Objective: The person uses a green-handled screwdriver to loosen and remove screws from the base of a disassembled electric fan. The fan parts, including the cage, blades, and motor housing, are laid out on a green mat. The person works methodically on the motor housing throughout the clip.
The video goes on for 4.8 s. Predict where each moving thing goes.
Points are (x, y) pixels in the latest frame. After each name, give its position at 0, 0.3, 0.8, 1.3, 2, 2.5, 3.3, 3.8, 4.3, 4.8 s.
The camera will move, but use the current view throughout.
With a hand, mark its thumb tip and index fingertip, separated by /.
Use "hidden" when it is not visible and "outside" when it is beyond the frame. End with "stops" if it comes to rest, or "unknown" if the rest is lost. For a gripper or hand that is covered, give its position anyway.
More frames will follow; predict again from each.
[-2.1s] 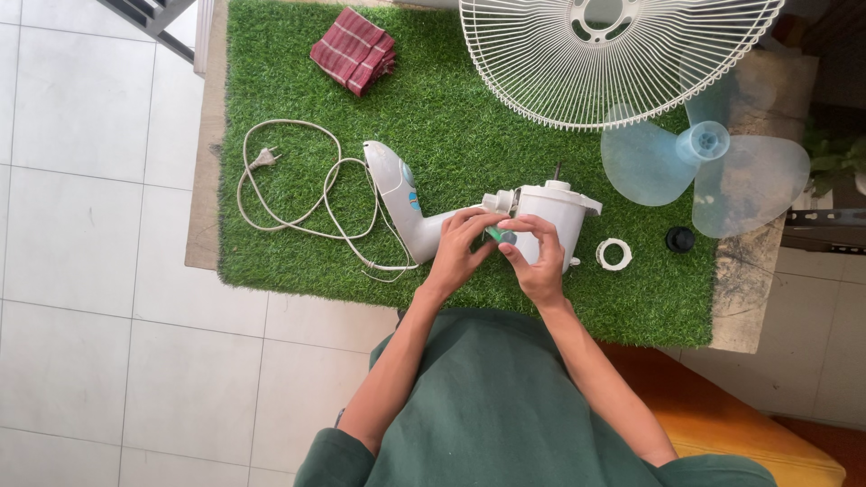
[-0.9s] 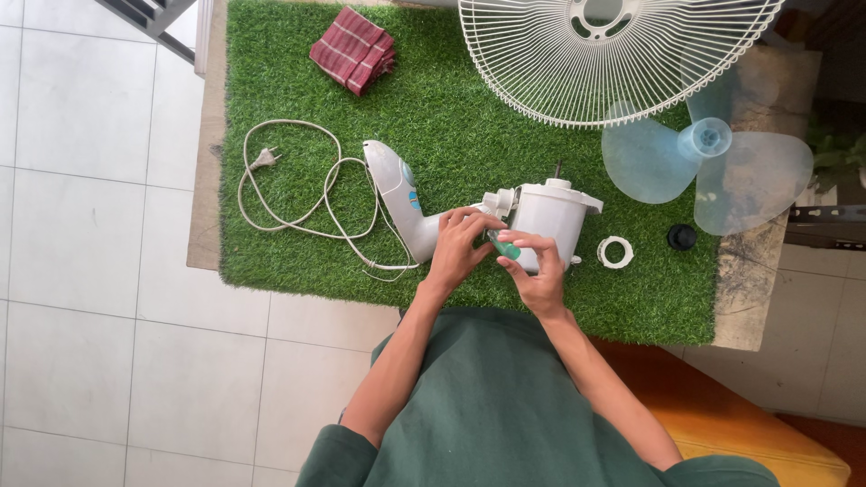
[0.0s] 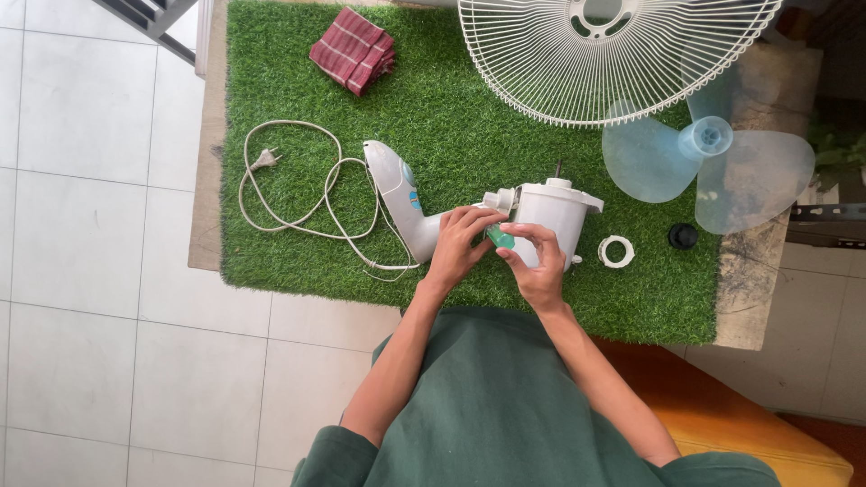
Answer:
right hand: (498, 251)/(516, 226) (497, 251)/(504, 223) (486, 259)/(496, 239) (498, 247)/(505, 224) (494, 254)/(511, 231) (493, 255)/(502, 234) (490, 255)/(500, 232) (486, 262)/(502, 237) (491, 259)/(507, 241) (493, 260)/(511, 236)

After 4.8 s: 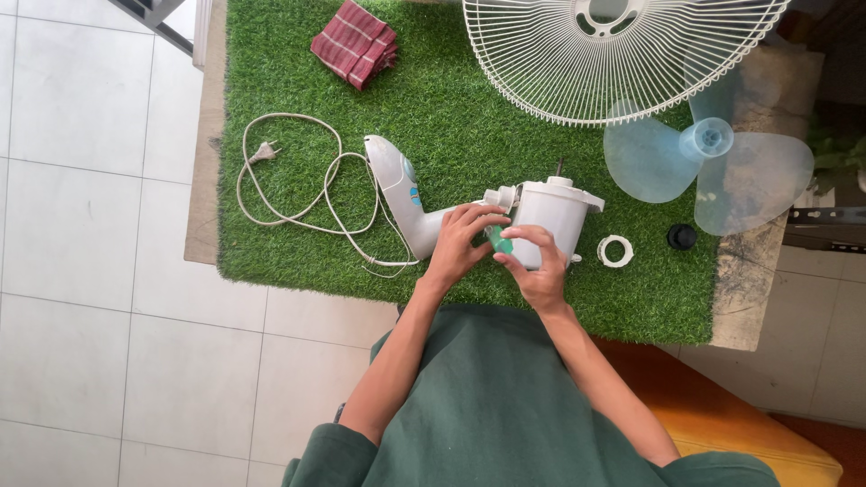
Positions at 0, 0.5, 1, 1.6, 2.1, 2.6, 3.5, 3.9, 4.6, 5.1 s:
left hand: (495, 246)/(504, 220) (498, 238)/(493, 219) (497, 246)/(507, 214) (497, 235)/(486, 218) (494, 244)/(501, 214) (495, 240)/(487, 220) (498, 242)/(490, 221) (500, 242)/(494, 217) (500, 241)/(494, 219) (469, 200)/(467, 194)

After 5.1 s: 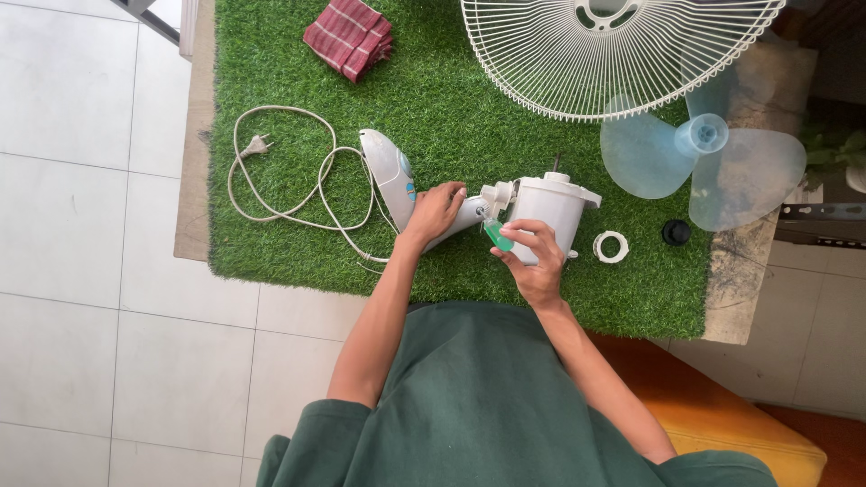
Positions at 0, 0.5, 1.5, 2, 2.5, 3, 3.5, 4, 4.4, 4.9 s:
green-handled screwdriver: (497, 234) (498, 229) (494, 224) (494, 221) (497, 221) (493, 219) (504, 216) stops
left hand: (463, 193)/(460, 186) (472, 181)/(470, 192) (469, 183)/(472, 193) (471, 185)/(471, 194) (470, 186)/(466, 194) (470, 187)/(469, 194) (471, 185)/(468, 190) (465, 180)/(468, 175) (473, 220)/(476, 201) (476, 217)/(474, 207)
right hand: (491, 250)/(503, 231) (495, 246)/(511, 224) (483, 239)/(494, 224) (493, 237)/(502, 221) (499, 234)/(497, 220) (494, 235)/(504, 220) (503, 235)/(513, 219) stops

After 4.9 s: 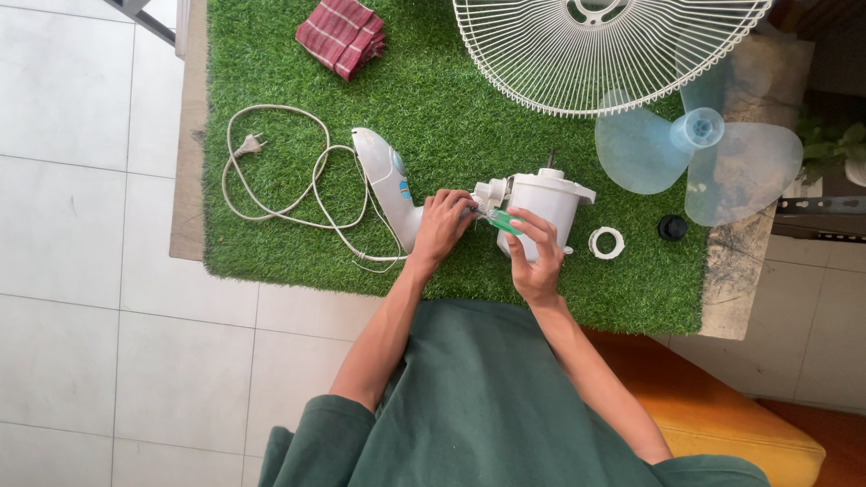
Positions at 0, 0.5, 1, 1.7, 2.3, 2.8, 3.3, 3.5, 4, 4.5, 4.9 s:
green-handled screwdriver: (502, 221) (500, 222) (505, 221) (503, 222) (498, 222) (492, 226) (490, 235) (494, 237) (492, 234) (497, 244) (495, 244)
left hand: (474, 216)/(473, 205) (476, 214)/(474, 203) (473, 218)/(472, 203) (481, 217)/(481, 208) (480, 215)/(479, 206) (478, 216)/(478, 206) (485, 238)/(497, 204) (484, 237)/(495, 207) (488, 237)/(490, 217) (498, 258)/(500, 221) (491, 243)/(495, 221)
right hand: (506, 235)/(514, 222) (502, 239)/(511, 227) (514, 235)/(519, 226) (510, 238)/(516, 229) (500, 239)/(510, 225) (484, 245)/(499, 232) (485, 247)/(488, 231) (489, 247)/(490, 232) (484, 259)/(491, 244) (492, 262)/(514, 241) (494, 264)/(510, 245)

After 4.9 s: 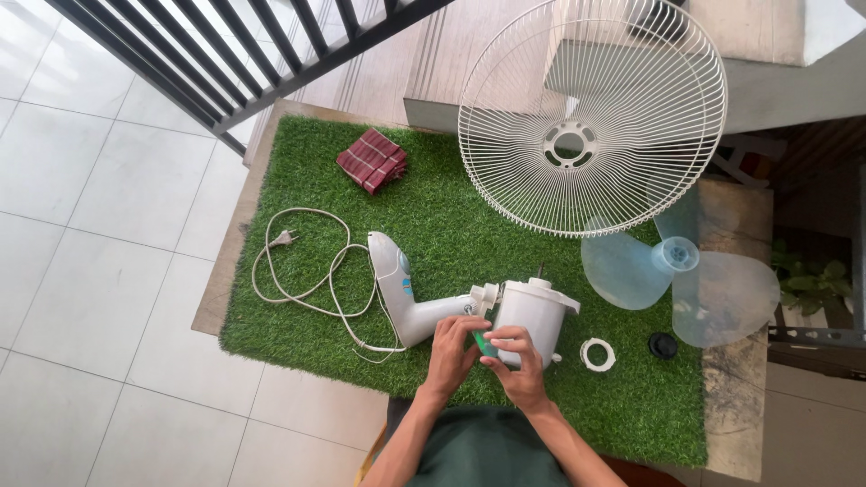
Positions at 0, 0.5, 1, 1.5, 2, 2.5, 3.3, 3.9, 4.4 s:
green-handled screwdriver: (483, 342) (478, 338) (482, 330) (478, 336) (470, 332) (474, 336) (475, 323) stops
left hand: (482, 343)/(484, 321) (480, 340)/(476, 320) (473, 337)/(481, 311) (470, 336)/(476, 318) (468, 342)/(476, 314) (467, 336)/(472, 317) (466, 317)/(464, 309) (465, 328)/(470, 309) (473, 328)/(468, 308)
right hand: (480, 360)/(495, 342) (478, 357)/(480, 339) (484, 342)/(488, 322) (470, 353)/(481, 335) (467, 346)/(479, 332) (462, 357)/(478, 336) (472, 341)/(484, 324) (470, 342)/(477, 325) (469, 341)/(480, 315)

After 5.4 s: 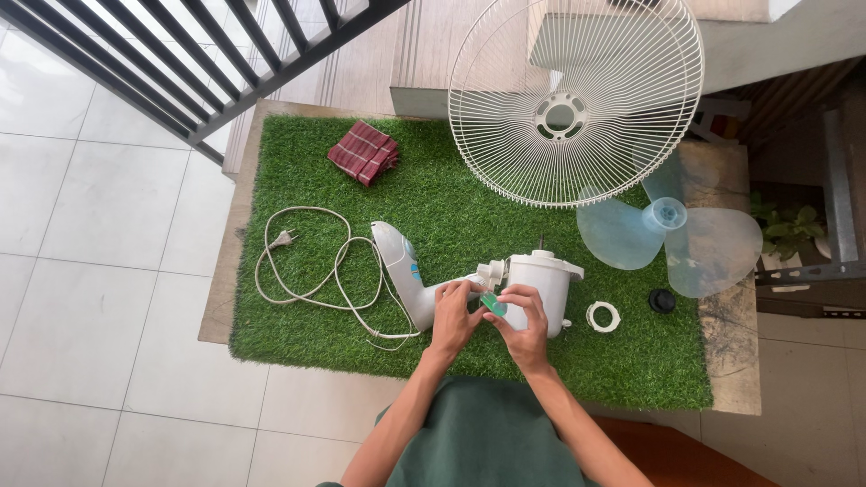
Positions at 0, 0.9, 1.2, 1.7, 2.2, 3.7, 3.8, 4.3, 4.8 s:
right hand: (483, 317)/(501, 298) (476, 324)/(491, 304) (477, 322)/(489, 304) (487, 313)/(490, 293) (499, 308)/(496, 290) (474, 327)/(490, 305) stops

